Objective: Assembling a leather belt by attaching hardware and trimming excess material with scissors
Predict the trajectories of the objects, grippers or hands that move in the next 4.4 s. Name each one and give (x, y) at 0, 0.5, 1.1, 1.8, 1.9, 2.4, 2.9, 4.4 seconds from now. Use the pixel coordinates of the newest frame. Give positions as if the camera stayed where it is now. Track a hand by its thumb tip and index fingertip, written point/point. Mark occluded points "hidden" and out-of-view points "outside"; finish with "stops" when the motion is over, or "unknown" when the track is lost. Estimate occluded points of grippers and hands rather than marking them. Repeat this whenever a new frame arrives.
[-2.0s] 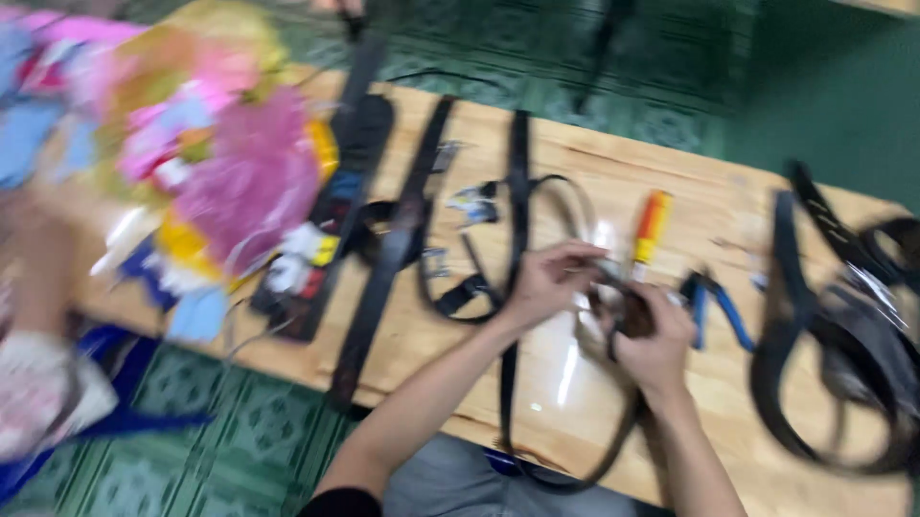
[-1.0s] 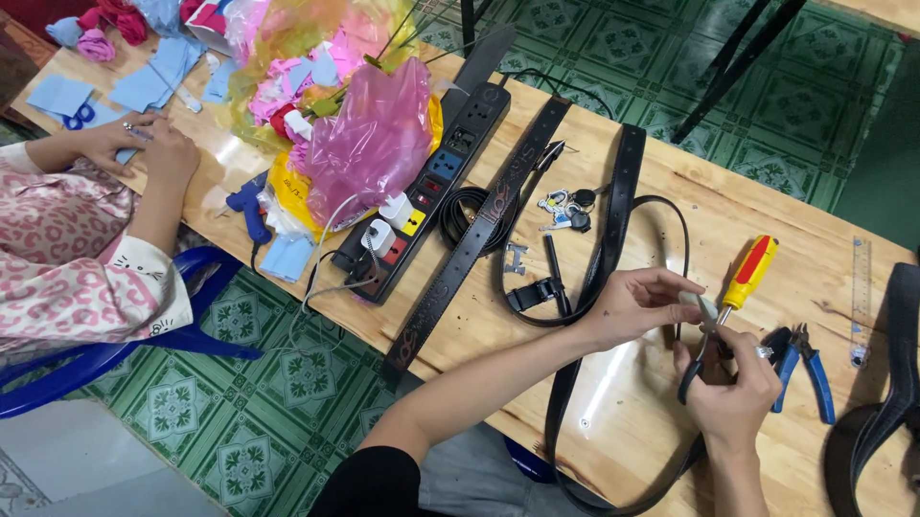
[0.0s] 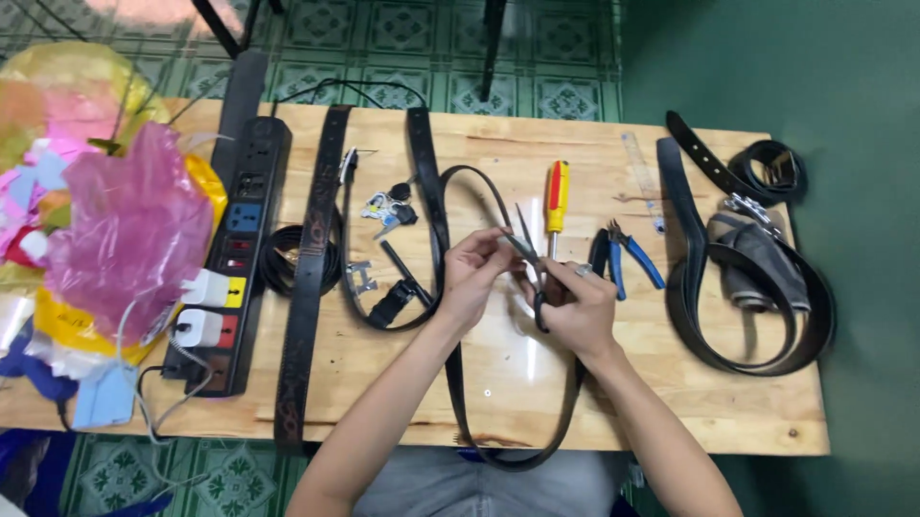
black-handled scissors: (536, 269) (536, 268) (541, 270) (541, 267) (542, 265) (542, 265) (567, 254) (563, 267)
left hand: (509, 245)/(506, 228) (511, 243)/(510, 225) (516, 250)/(517, 231) (517, 245)/(515, 224) (517, 245)/(515, 224) (510, 241)/(509, 219) (495, 234)/(504, 219) (519, 251)/(525, 247)
right hand: (523, 284)/(536, 267) (529, 278)/(538, 263) (528, 285)/(542, 262) (534, 281)/(548, 267) (537, 282)/(549, 269) (553, 290)/(549, 266) (555, 263)/(570, 247) (549, 271)/(569, 271)

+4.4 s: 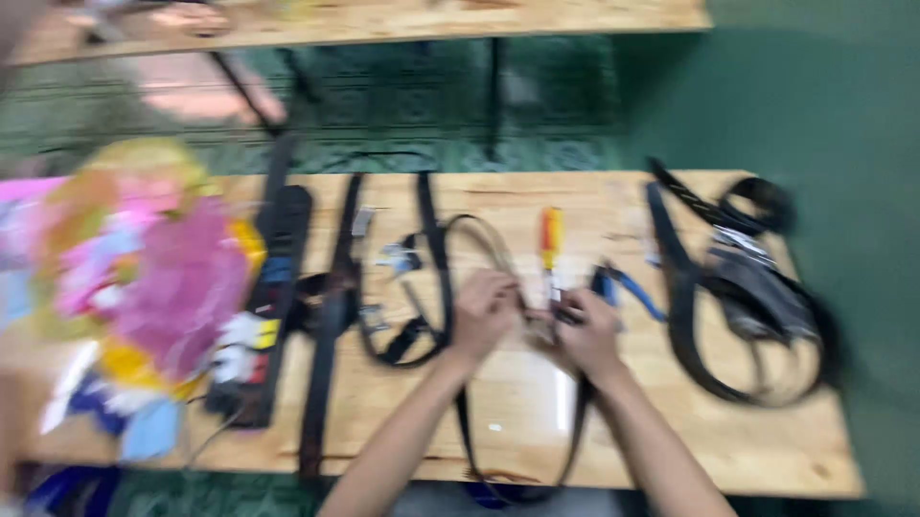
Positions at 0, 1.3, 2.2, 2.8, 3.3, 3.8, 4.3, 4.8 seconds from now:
black-handled scissors: (556, 302) (527, 332) (526, 331) (524, 332) (525, 329) (517, 324) stops
left hand: (513, 287)/(517, 283) (467, 275)/(474, 262) (493, 287)/(490, 267) (507, 298)/(502, 269) (508, 299)/(502, 265) (503, 295)/(494, 258) (502, 293)/(496, 252) (498, 291)/(491, 248)
right hand: (544, 306)/(562, 304) (522, 369)/(520, 350) (520, 363)/(508, 330) (520, 360)/(512, 329) (518, 360)/(510, 330) (508, 355)/(501, 328) (505, 354)/(500, 325) (500, 351)/(500, 335)

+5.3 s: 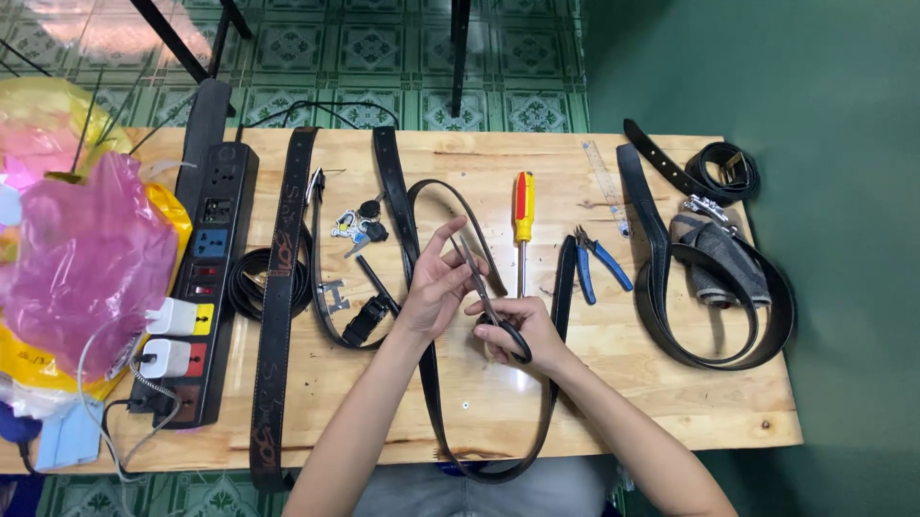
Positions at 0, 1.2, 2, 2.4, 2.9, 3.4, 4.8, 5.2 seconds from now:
black-handled scissors: (486, 304) (485, 300) (488, 311) (484, 312) (497, 315) (521, 278) (539, 278) (510, 293)
small pale trimmed scrap: (459, 247) (456, 247) (457, 252) (454, 258) (446, 241) (459, 263) (484, 264) (466, 252)
left hand: (471, 269)/(462, 219) (470, 267)/(463, 220) (470, 269)/(462, 224) (455, 255)/(446, 220) (438, 243)/(434, 231) (462, 256)/(454, 245) (493, 263)/(489, 259) (464, 251)/(462, 236)
right hand: (476, 332)/(469, 315) (476, 330)/(469, 310) (478, 338)/(460, 315) (479, 345)/(455, 322) (499, 355)/(468, 334) (505, 302)/(491, 295) (514, 294)/(511, 271) (493, 318)/(489, 288)

